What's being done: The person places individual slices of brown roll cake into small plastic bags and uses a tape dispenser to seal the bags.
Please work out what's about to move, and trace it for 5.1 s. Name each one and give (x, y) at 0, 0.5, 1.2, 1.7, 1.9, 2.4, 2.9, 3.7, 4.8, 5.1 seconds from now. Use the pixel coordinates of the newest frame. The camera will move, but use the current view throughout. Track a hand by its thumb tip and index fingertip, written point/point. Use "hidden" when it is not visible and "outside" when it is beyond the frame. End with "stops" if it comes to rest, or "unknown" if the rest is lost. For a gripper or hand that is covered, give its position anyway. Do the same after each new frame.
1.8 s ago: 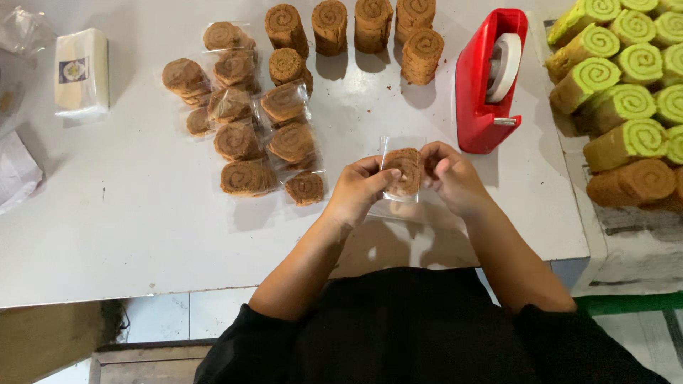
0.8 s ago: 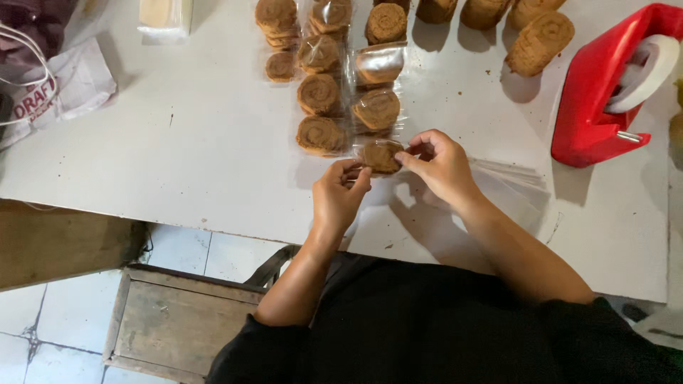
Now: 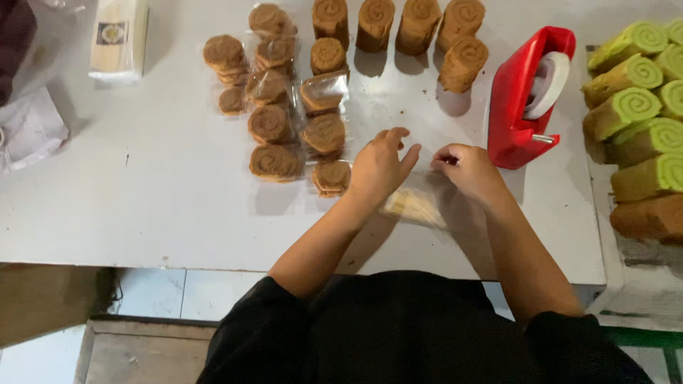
brown roll cake slice: (328, 52) (328, 52) (328, 52) (320, 49) (322, 42) (437, 85) (429, 121) (422, 130) stops
small clear plastic bag: (427, 165) (431, 130) (399, 145) (398, 136) (398, 132) (397, 121) (417, 140) (422, 136) stops
left hand: (416, 148)/(405, 136) (437, 130)/(396, 112) (425, 160)/(412, 145) (401, 149)/(400, 152) (400, 130)/(388, 112) (402, 120)/(407, 99) (401, 115)/(417, 102) (411, 133)/(421, 117) stops
right hand: (433, 167)/(435, 162) (458, 127)/(451, 127) (327, 59)/(333, 32) (308, 66)/(321, 29) (311, 55)/(325, 18) (436, 104)/(459, 44) (429, 140)/(436, 91) (445, 98)/(431, 96) (447, 135)/(435, 125) (449, 136)/(433, 129)

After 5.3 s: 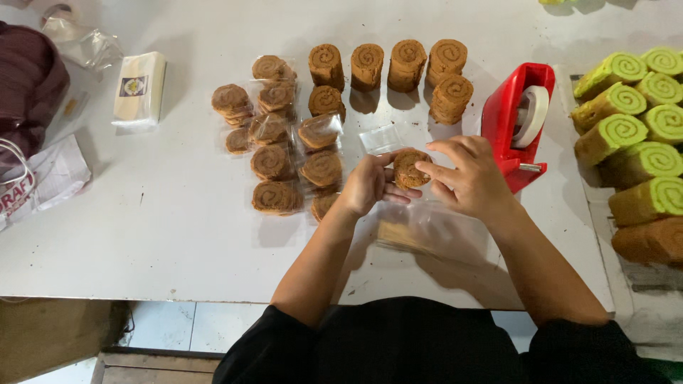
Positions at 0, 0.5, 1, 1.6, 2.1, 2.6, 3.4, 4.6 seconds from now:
brown roll cake slice: (411, 167) (406, 157) (410, 161) (414, 161) (413, 161) (410, 157) (411, 160) (428, 161)
small clear plastic bag: (411, 171) (407, 158) (411, 162) (416, 161) (415, 161) (412, 158) (413, 161) (428, 161)
left hand: (391, 157)/(412, 151) (399, 159)/(405, 147) (401, 160)/(410, 151) (407, 161)/(412, 151) (412, 164)/(416, 156) (405, 160)/(415, 151) (404, 165)/(414, 152) (407, 160)/(401, 160)
right hand: (436, 172)/(420, 168) (450, 183)/(430, 177) (432, 185)/(444, 154) (415, 182)/(446, 135) (410, 182)/(448, 132) (418, 183)/(449, 142) (425, 166)/(437, 172) (431, 167)/(444, 135)

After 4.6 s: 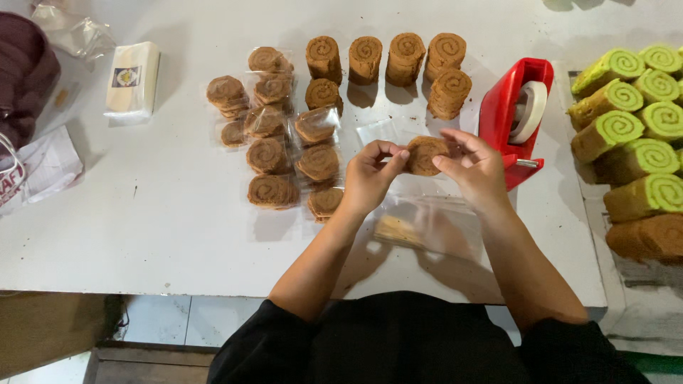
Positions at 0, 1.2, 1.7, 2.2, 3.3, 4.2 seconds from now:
brown roll cake slice: (427, 156) (418, 158) (417, 161) (416, 163) (458, 166) (445, 168)
small clear plastic bag: (427, 156) (418, 158) (416, 158) (414, 159) (457, 166) (445, 168)
left hand: (405, 154)/(399, 154) (418, 153)/(411, 150) (422, 158)/(415, 152) (419, 159)/(412, 153) (465, 166)/(457, 166) (452, 167)/(445, 166)
right hand: (430, 162)/(443, 129) (433, 161)/(438, 150) (429, 162)/(434, 153) (429, 163)/(432, 155) (532, 152)/(534, 155) (521, 179)/(528, 184)

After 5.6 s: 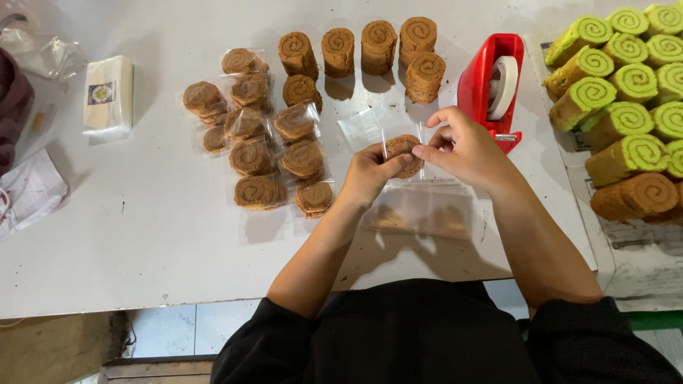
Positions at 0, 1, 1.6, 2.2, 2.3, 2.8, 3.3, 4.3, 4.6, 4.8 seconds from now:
brown roll cake slice: (402, 156) (400, 144) (352, 91) (347, 95) stops
brown roll cake slice: (299, 90) (299, 90) (299, 90) (299, 90) (299, 90) (299, 90) (286, 84) (396, 138) (390, 146) (390, 149)
small clear plastic bag: (402, 156) (400, 147) (352, 91) stops
small clear plastic bag: hidden hidden hidden (376, 135) (372, 137) (367, 151) (369, 152) (375, 155) (383, 160) (385, 157)
left hand: (419, 155)/(410, 153) (409, 147)/(402, 143) (379, 153)/(376, 144) (364, 148)/(360, 138) (366, 143)/(355, 134) (379, 141)/(383, 140) (377, 152)/(379, 154) (366, 153)/(373, 134) (369, 157)/(380, 134) (372, 154)/(379, 139)
right hand: (420, 156)/(429, 130) (405, 160)/(416, 141) (354, 82)/(375, 76) (374, 123)/(379, 116) (377, 121)/(383, 117) (317, 90)/(332, 76) (278, 101)/(299, 73) (383, 161)/(392, 109) (388, 169)/(387, 121) (389, 170)/(388, 121)

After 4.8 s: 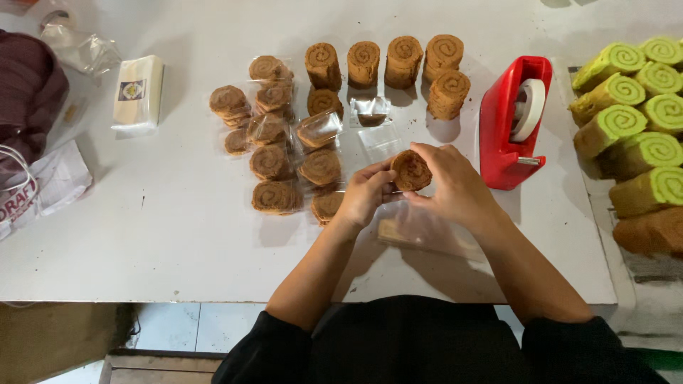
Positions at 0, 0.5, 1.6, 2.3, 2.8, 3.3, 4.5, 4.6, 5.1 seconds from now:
brown roll cake slice: (411, 171) (413, 182) (406, 188) (397, 170) (402, 173) (409, 177) (411, 179) (412, 172) (405, 177)
small clear plastic bag: (406, 179) (412, 186) (404, 194) (399, 171) (404, 173) (406, 179) (411, 179) (413, 174) (406, 177)
left hand: (392, 175)/(400, 159) (399, 180)/(403, 169) (396, 172)/(403, 169) (392, 167)/(389, 155) (398, 173)/(394, 154) (382, 169)/(402, 158) (409, 173)/(405, 152) (411, 176)/(401, 147) (414, 171)/(407, 163)
right hand: (409, 193)/(412, 146) (425, 153)/(420, 139) (432, 187)/(415, 183) (412, 203)/(410, 196) (415, 177)/(428, 181) (419, 184)/(444, 155) (418, 175)/(421, 157) (421, 167)/(428, 151) (430, 167)/(429, 165)

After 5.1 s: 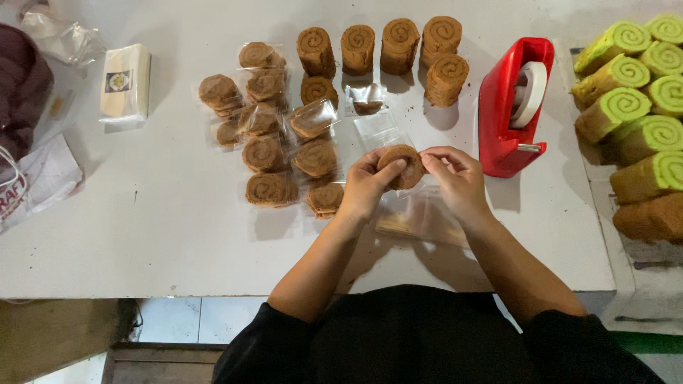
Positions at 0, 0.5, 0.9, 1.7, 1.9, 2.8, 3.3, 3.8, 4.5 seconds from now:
brown roll cake slice: (400, 166) (399, 168) (395, 169) (394, 171) (394, 171) (395, 171) (395, 170) (408, 169) (415, 168)
small clear plastic bag: (400, 166) (399, 166) (395, 167) (394, 169) (394, 169) (395, 169) (395, 169) (408, 169) (415, 167)
left hand: (408, 160)/(402, 153) (409, 163)/(401, 151) (407, 163)/(400, 152) (414, 166)/(404, 153) (414, 167)/(405, 153) (414, 166)/(404, 154) (415, 163)/(403, 151) (414, 168)/(406, 163) (421, 166)/(412, 162)
right hand: (425, 156)/(424, 154) (421, 161)/(421, 149) (416, 163)/(409, 150) (411, 172)/(416, 147) (412, 172)/(418, 146) (418, 167)/(418, 158) (412, 171)/(419, 155) (474, 153)/(479, 150) (539, 149)/(539, 156)

